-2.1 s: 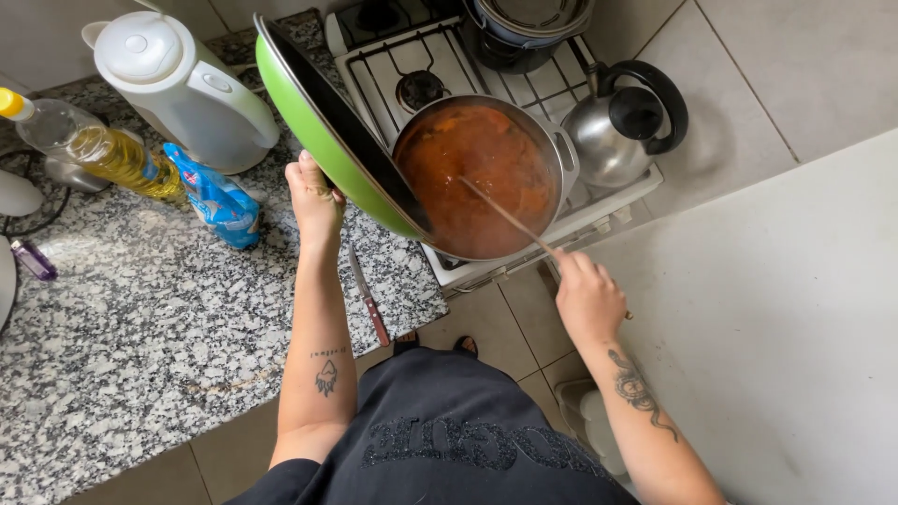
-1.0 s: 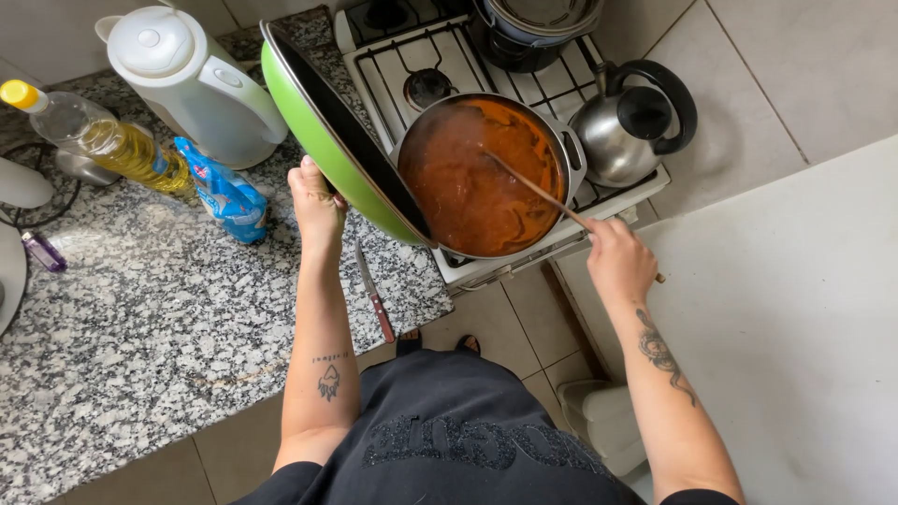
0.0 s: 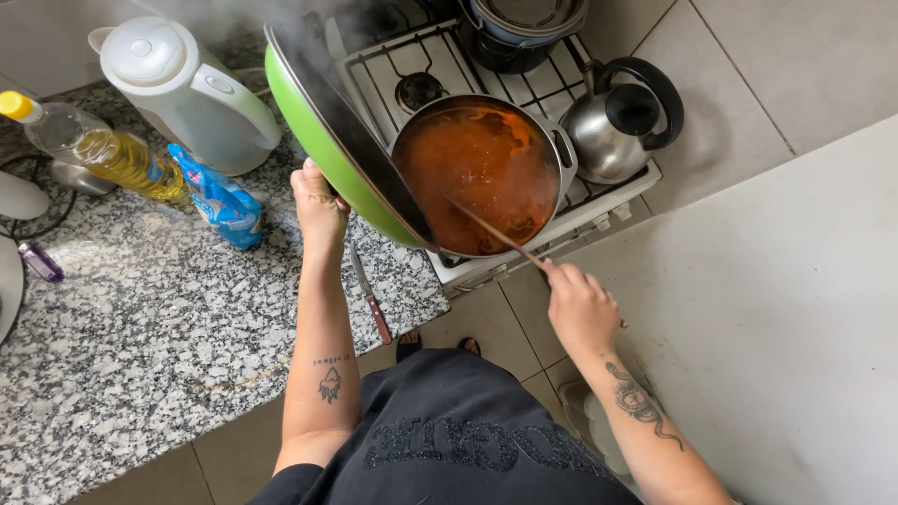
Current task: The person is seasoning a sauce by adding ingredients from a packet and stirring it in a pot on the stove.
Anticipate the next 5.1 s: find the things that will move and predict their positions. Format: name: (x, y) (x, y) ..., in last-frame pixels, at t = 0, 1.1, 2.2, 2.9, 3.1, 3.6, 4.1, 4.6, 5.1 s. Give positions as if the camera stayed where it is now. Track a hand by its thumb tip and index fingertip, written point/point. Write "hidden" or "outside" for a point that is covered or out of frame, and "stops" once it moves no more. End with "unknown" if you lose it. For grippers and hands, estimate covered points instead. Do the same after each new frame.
green pot lid: (345, 140) (338, 133) (361, 132) (360, 134) (358, 133) (362, 133) (365, 134) (373, 128) (476, 153)
wooden spoon: (522, 250) (555, 179) (520, 261) (588, 232) (568, 229) (513, 247) (527, 236) (567, 223) (574, 240)
left hand: (306, 157)/(322, 177) (298, 152)/(314, 173) (320, 151)/(335, 172) (317, 152)/(332, 173) (316, 152)/(332, 172) (319, 152)/(334, 174) (321, 153)/(337, 174) (334, 141)/(345, 161) (470, 134)/(442, 121)
right hand: (556, 281)/(545, 268) (583, 211)/(579, 201) (544, 281)/(534, 271) (603, 254)/(599, 243) (588, 256)/(582, 246) (543, 279)/(532, 262) (556, 265)/(546, 254) (592, 255)/(591, 247) (583, 274)/(586, 251)

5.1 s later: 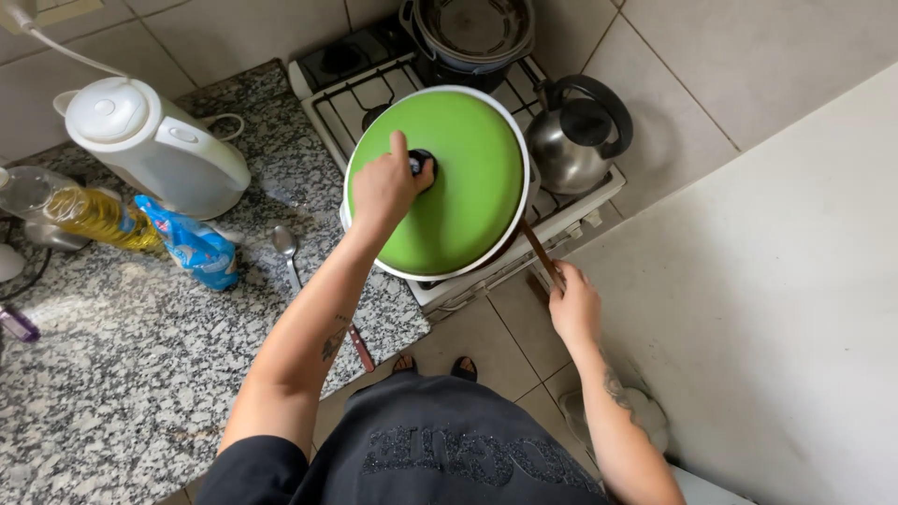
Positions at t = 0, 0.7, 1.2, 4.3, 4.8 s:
green pot lid: (436, 181) (433, 203) (336, 304) (118, 393) (118, 393)
wooden spoon: (542, 255) (540, 253) (504, 231) (510, 248) (510, 248)
blue rice packet: (192, 245) (192, 245) (192, 245) (192, 245) (219, 245)
left hand: (429, 164)/(400, 154) (446, 187)/(423, 171) (321, 288)/(284, 285) (158, 240)/(155, 204) (187, 226)/(175, 223)
right hand: (554, 288)/(555, 265) (555, 284)/(552, 259) (528, 277)/(535, 243) unknown

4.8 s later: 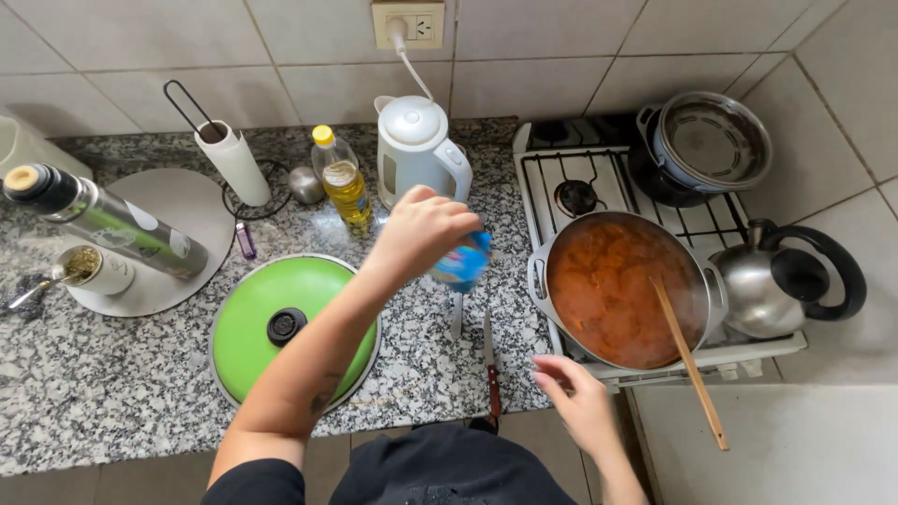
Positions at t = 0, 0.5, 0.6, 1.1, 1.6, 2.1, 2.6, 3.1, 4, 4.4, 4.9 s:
blue rice packet: (460, 257) (606, 336) (632, 354) (776, 363) (810, 314) (779, 272) (792, 254) (832, 338) (756, 274) (798, 258) (831, 306)
left hand: (477, 239)/(469, 233) (644, 269)/(614, 279) (667, 281)/(641, 285) (607, 328)/(609, 330) (587, 424)/(592, 426) (568, 422)/(573, 423) (569, 420)/(572, 421) (586, 423)/(588, 424) (567, 428)/(568, 430) (573, 424)/(574, 426) (590, 424)/(589, 426)
right hand: (539, 376)/(537, 356) (648, 384)/(621, 339) (683, 406)/(653, 352) (805, 397)/(850, 384) (860, 342)/(885, 330) (816, 298)/(853, 286) (826, 279)/(864, 268) (865, 363)/outside (794, 296)/(839, 289) (827, 277)/(870, 278) (867, 324)/outside

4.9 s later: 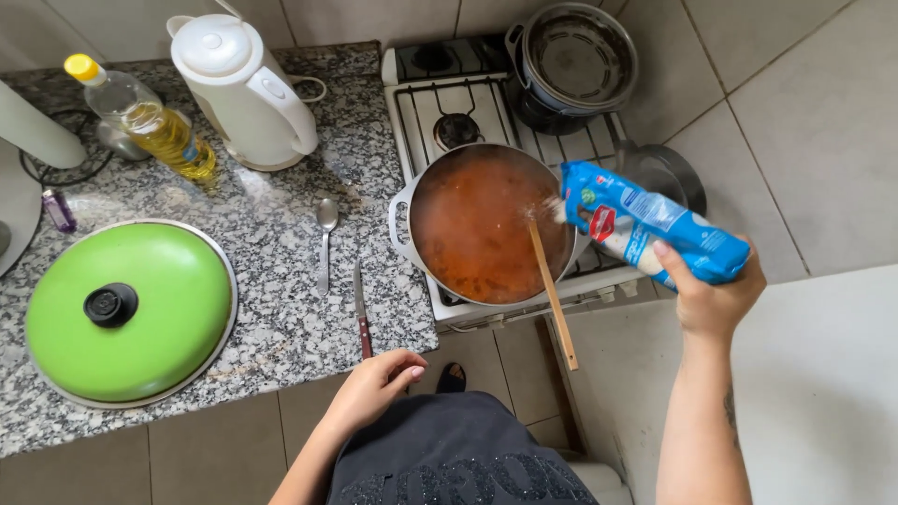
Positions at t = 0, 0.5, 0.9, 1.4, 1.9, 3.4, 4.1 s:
blue rice packet: (647, 226) (623, 271) (584, 254) (540, 203) (578, 159) (641, 193) (552, 173)
left hand: (420, 369)/(424, 371) (420, 375)/(424, 376) (406, 382)/(411, 381) (390, 383)/(396, 383) (392, 367)/(398, 367) (411, 374)/(416, 374) (393, 385)/(400, 385)
right hand: (660, 240)/(700, 242) (642, 289)/(681, 283) (607, 270)/(645, 255) (565, 214)/(597, 206) (590, 171)/(623, 173) (657, 204)/(692, 209) (571, 179)/(604, 183)

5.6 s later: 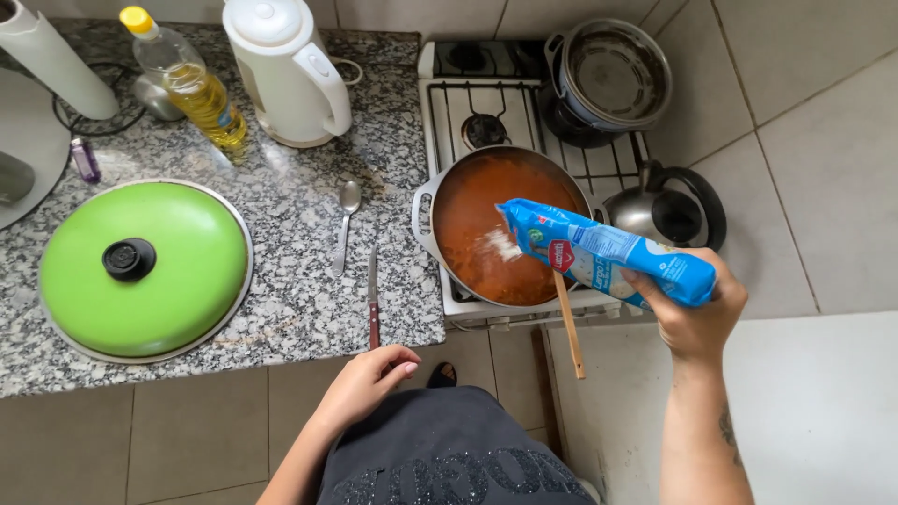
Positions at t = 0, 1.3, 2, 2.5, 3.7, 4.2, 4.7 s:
blue rice packet: (602, 254) (668, 226) (630, 216) (572, 186) (638, 180) (698, 222) (654, 215)
left hand: (413, 364)/(417, 367) (429, 359)/(431, 361) (419, 366)/(423, 367) (404, 370)/(409, 372) (422, 357)/(425, 360) (575, 298)/(572, 247) (652, 223)/(646, 209)
right hand: (629, 267)/(662, 257) (685, 240)/(716, 245) (654, 229)/(687, 231) (597, 201)/(624, 204) (657, 195)/(685, 210) (720, 255)/(720, 243) (674, 263)/(633, 235)

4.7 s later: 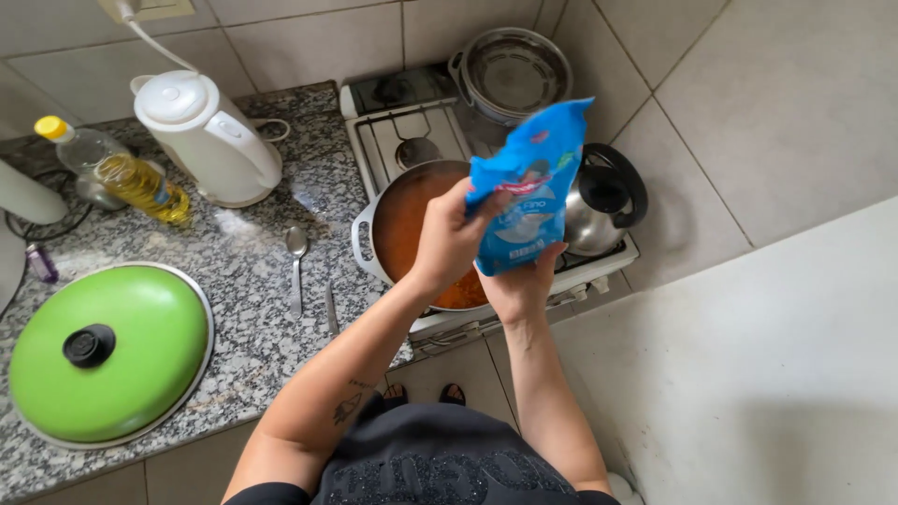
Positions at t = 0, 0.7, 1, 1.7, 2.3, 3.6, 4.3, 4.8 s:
wooden spoon: (512, 278) (518, 265) (531, 284) (465, 267) (517, 235) (425, 292) (518, 255) (498, 277)
blue rice packet: (528, 189) (227, 258) (208, 263) stops
left hand: (511, 196)/(506, 184) (220, 261)/(220, 266) (195, 272)/(195, 272) (239, 304)/(177, 297) (275, 345)/(260, 345) (300, 409)/(306, 410) (325, 408)/(331, 407) (320, 416)/(326, 415)
right hand: (563, 229)/(527, 212) (533, 300)/(529, 276) (566, 316)/(549, 296) (500, 292)/(484, 278) (539, 256)/(533, 248) (458, 323)/(443, 299) (543, 285)/(532, 264) (516, 307)/(508, 285)

